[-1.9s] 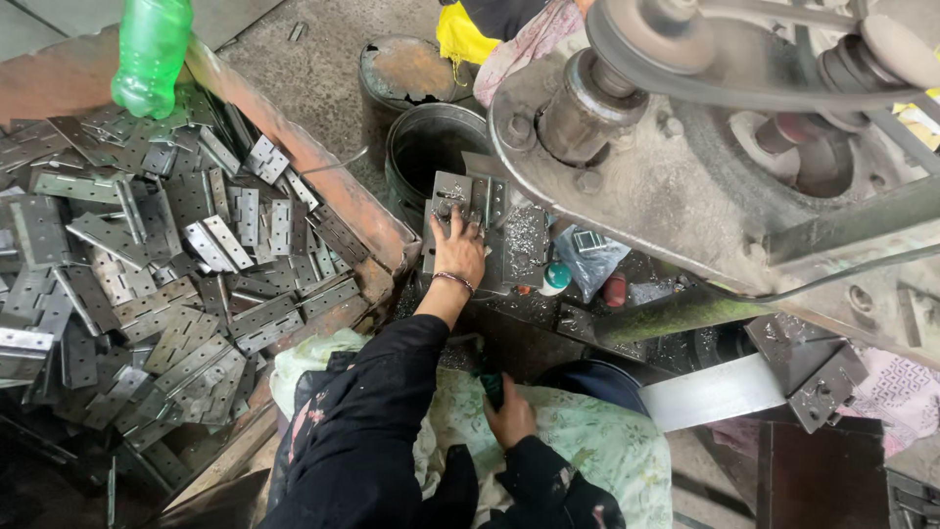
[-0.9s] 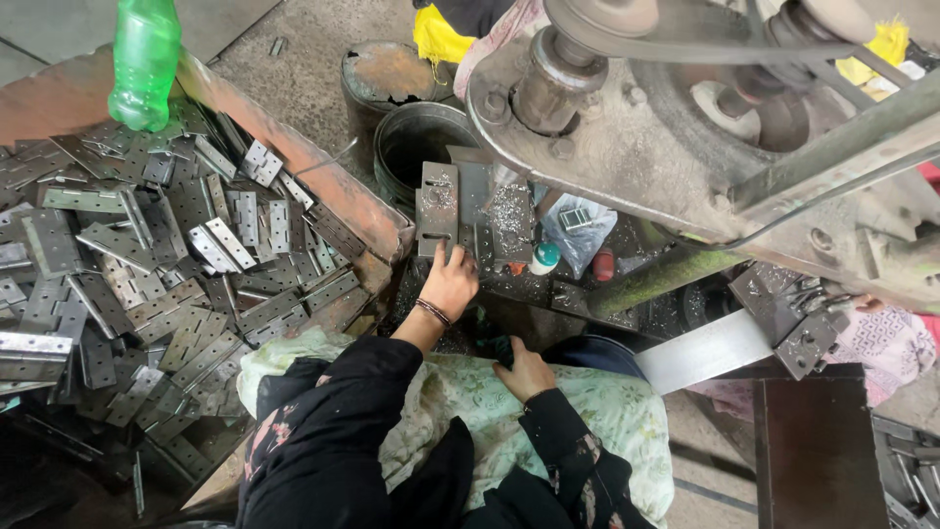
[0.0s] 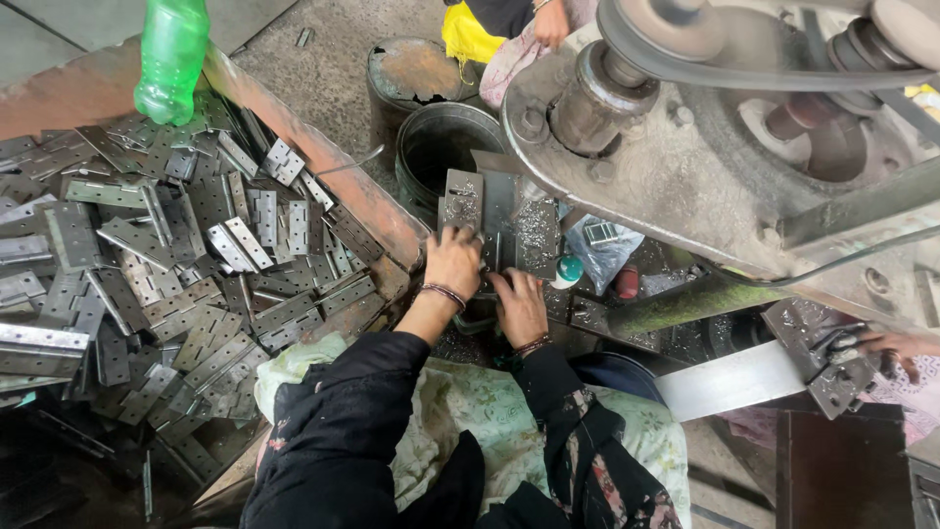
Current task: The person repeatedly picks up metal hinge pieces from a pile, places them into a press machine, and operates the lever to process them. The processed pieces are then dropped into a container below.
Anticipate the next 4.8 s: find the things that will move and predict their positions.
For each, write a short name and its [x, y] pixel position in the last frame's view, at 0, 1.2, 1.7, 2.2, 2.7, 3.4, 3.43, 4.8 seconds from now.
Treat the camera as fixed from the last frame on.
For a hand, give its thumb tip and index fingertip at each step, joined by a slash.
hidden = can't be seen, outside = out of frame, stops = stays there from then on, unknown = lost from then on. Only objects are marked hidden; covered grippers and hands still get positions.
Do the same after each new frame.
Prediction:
press lever with green grip: hidden [504, 378] [511, 372] [517, 364] [512, 371] [528, 344] [527, 342] [513, 359]
steel butt hinge: [496, 253] [489, 218] [489, 202] [494, 200] [503, 197] [491, 188] stops
steel butt hinge: hidden hidden hidden hidden hidden [225, 319] [225, 317] [496, 246]
left hand: [477, 264]/[478, 238] [485, 252]/[479, 242] [486, 238]/[479, 227] [494, 254]/[487, 239] [503, 252]/[497, 236] [258, 331]/[255, 314] [251, 335]/[247, 319] [491, 270]/[481, 251]
right hand: [503, 303]/[494, 277] [499, 390]/[517, 358] [503, 387]/[523, 358] [511, 385]/[531, 356] [504, 385]/[524, 355] [525, 367]/[542, 342] [526, 367]/[542, 344] [505, 376]/[524, 349]

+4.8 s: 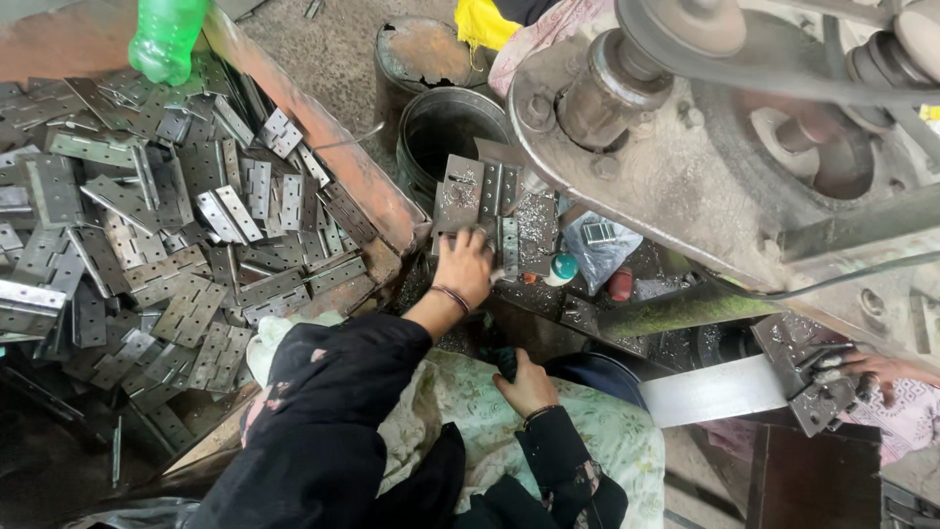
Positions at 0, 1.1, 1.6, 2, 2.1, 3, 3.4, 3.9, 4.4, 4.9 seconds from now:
press lever with green grip: [505, 361] [500, 376] [497, 368] [494, 374] [498, 380] [503, 371] [506, 362] stops
steel butt hinge: [499, 245] [495, 232] [498, 205] [499, 201] [502, 206] [503, 199] [488, 257] [498, 265] [493, 257] [494, 241]
left hand: [491, 269]/[483, 249] [488, 261]/[484, 252] [489, 252]/[485, 242] [489, 242]/[485, 231] [487, 245]/[486, 232] [492, 247]/[488, 232] [481, 299]/[481, 283] [484, 270]/[497, 255] [476, 252]/[482, 227] [494, 275]/[484, 261]
right hand: [495, 378]/[517, 352] [493, 387]/[514, 356] [488, 385]/[510, 356] [488, 388]/[511, 359] [486, 388]/[508, 359] [494, 384]/[516, 354] [500, 379]/[522, 353] [524, 332]/[540, 308] [507, 300]/[510, 257] [502, 370]/[519, 336]

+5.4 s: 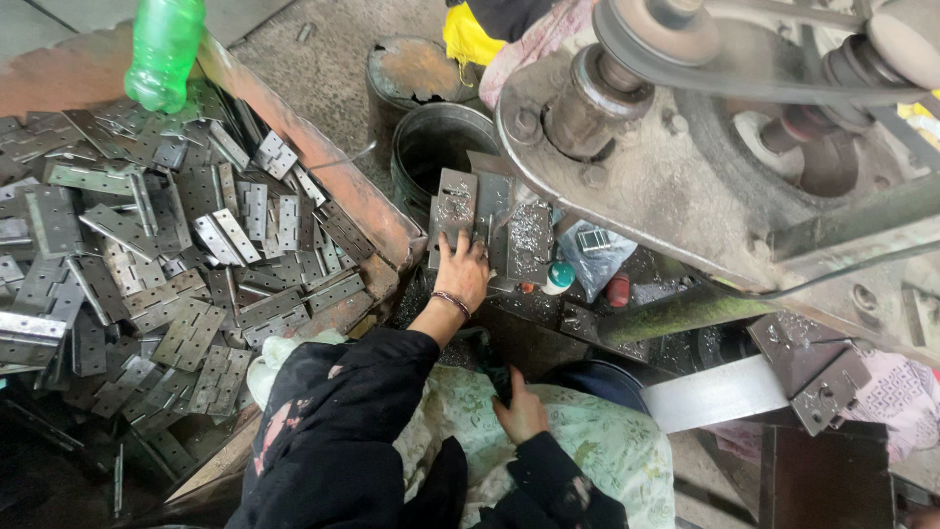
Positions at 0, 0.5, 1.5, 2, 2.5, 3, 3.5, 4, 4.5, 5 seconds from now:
press lever with green grip: [499, 379] [499, 378] [505, 368] [503, 378] [507, 369] [518, 363] [524, 337] [524, 347] [509, 362] [503, 363]
steel butt hinge: [489, 238] [492, 222] [494, 217] [499, 207] [497, 197] [489, 200] [499, 192] stops
steel butt hinge: [273, 317] [273, 317] [273, 317] [273, 317] [273, 317] [273, 317] [291, 292] [291, 292] [277, 304] [273, 309]
left hand: [485, 265]/[479, 248] [483, 257]/[481, 241] [490, 266]/[483, 246] [492, 261]/[487, 242] [494, 253]/[485, 240] [483, 244]/[478, 218] [302, 301]/[299, 295] [300, 286]/[302, 277] [281, 312]/[281, 287] [272, 314]/[272, 296]
right hand: [494, 394]/[514, 356] [491, 393]/[511, 360] [499, 378]/[519, 347] [497, 389]/[518, 358] [501, 384]/[519, 355] [510, 378]/[531, 348] [519, 363]/[535, 338] [517, 369]/[534, 341] [505, 381]/[523, 352] [500, 383]/[518, 352]

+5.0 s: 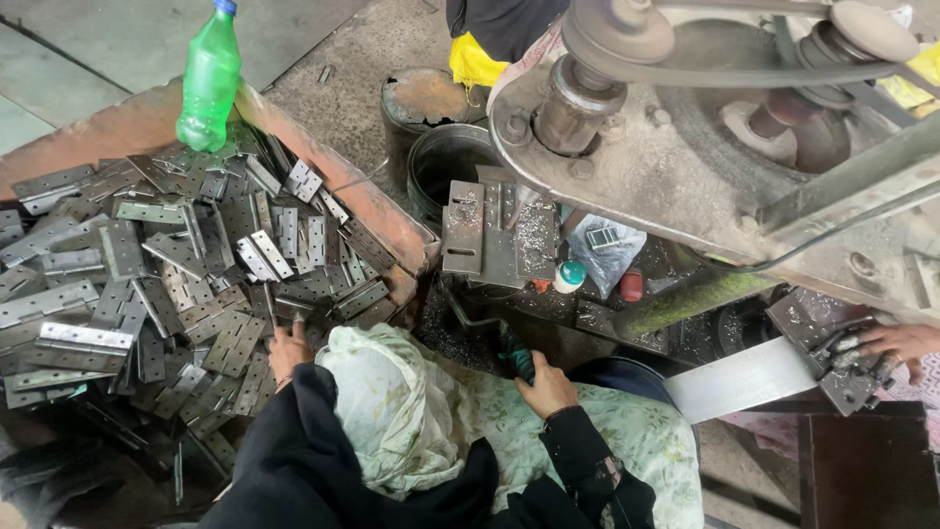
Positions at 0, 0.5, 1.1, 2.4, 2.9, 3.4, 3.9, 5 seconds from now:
press lever with green grip: [520, 361] [521, 358] [525, 360] [513, 372] [518, 388] [518, 380] [526, 365] [526, 361]
steel butt hinge: [301, 320] [321, 273] [502, 252] [492, 214] [501, 219] [498, 203] [496, 215] [496, 260]
left hand: [302, 328]/[301, 312] [332, 280]/[306, 247] [499, 292]/[498, 271] [492, 259]/[487, 248] [496, 253]/[491, 246] [500, 248]/[493, 237] [496, 267]/[494, 250] [494, 296]/[489, 284]

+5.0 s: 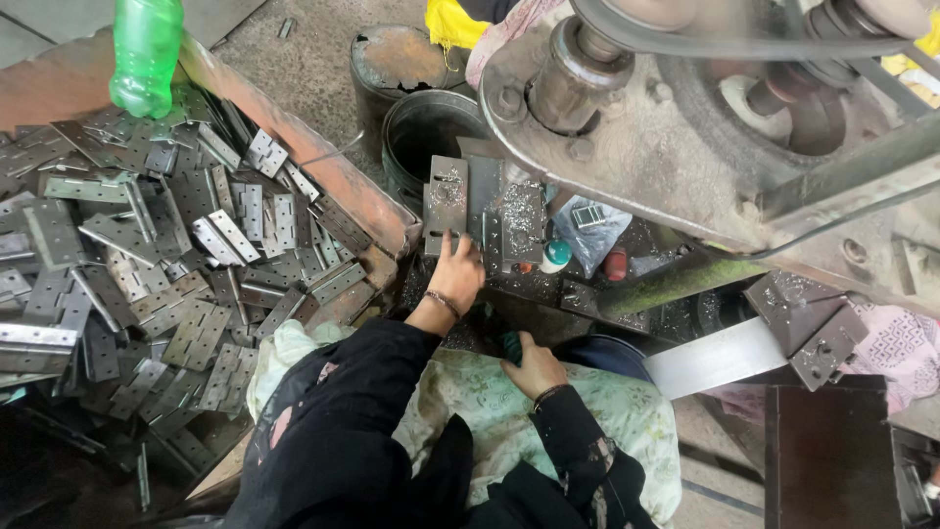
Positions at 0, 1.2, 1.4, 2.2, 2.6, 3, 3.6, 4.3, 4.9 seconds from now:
steel butt hinge: [482, 244] [489, 246] [487, 237] [483, 204] [480, 197] [483, 189] [488, 184] stops
steel butt hinge: [280, 312] [280, 312] [280, 312] [280, 312] [280, 312] [280, 312] [280, 312] [296, 313] [338, 238]
left hand: [478, 280]/[473, 267] [480, 265]/[479, 246] [485, 266]/[478, 251] [483, 244]/[477, 235] [484, 233]/[473, 220] [482, 245]/[475, 231] [491, 234]/[482, 206] [311, 298]/[311, 295] [331, 244]/[327, 207]
right hand: [503, 364]/[524, 332] [494, 288]/[496, 255] [503, 329]/[512, 298] [503, 374]/[521, 342] [505, 377]/[522, 343] [500, 379]/[517, 346] [504, 372]/[523, 341] [516, 359]/[531, 332] [508, 364]/[524, 336]

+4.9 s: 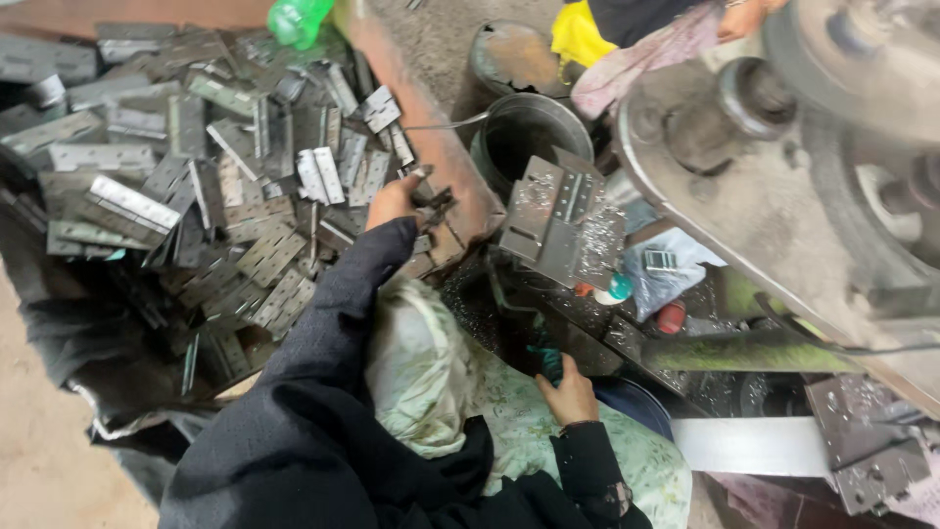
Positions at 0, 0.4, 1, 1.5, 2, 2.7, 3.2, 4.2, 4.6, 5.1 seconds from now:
press lever with green grip: [548, 360] [549, 366] [542, 367] [541, 367] [536, 377] [542, 370] [541, 365] [540, 357] [543, 362] [545, 367]
steel butt hinge: [430, 203] [550, 236] [557, 237] [562, 230] [566, 214] [572, 201] [573, 199] [576, 276] [566, 251] [563, 237]
left hand: [413, 208]/[421, 172] [534, 248]/[550, 224] [548, 266]/[543, 255] [551, 258]/[545, 243] [546, 257]/[546, 244] [553, 243]/[552, 225] [549, 242]/[548, 226] [554, 263]/[565, 255] [536, 252]/[548, 227] [548, 270]/[542, 257]
right hand: [537, 377]/[559, 355] [536, 376]/[562, 352] [530, 385]/[554, 363] [531, 382]/[556, 355] [527, 385]/[550, 359] [530, 384]/[553, 359] [528, 377]/[555, 354] [575, 313]/[591, 295] [557, 294]/[570, 258] [534, 383]/[560, 347]

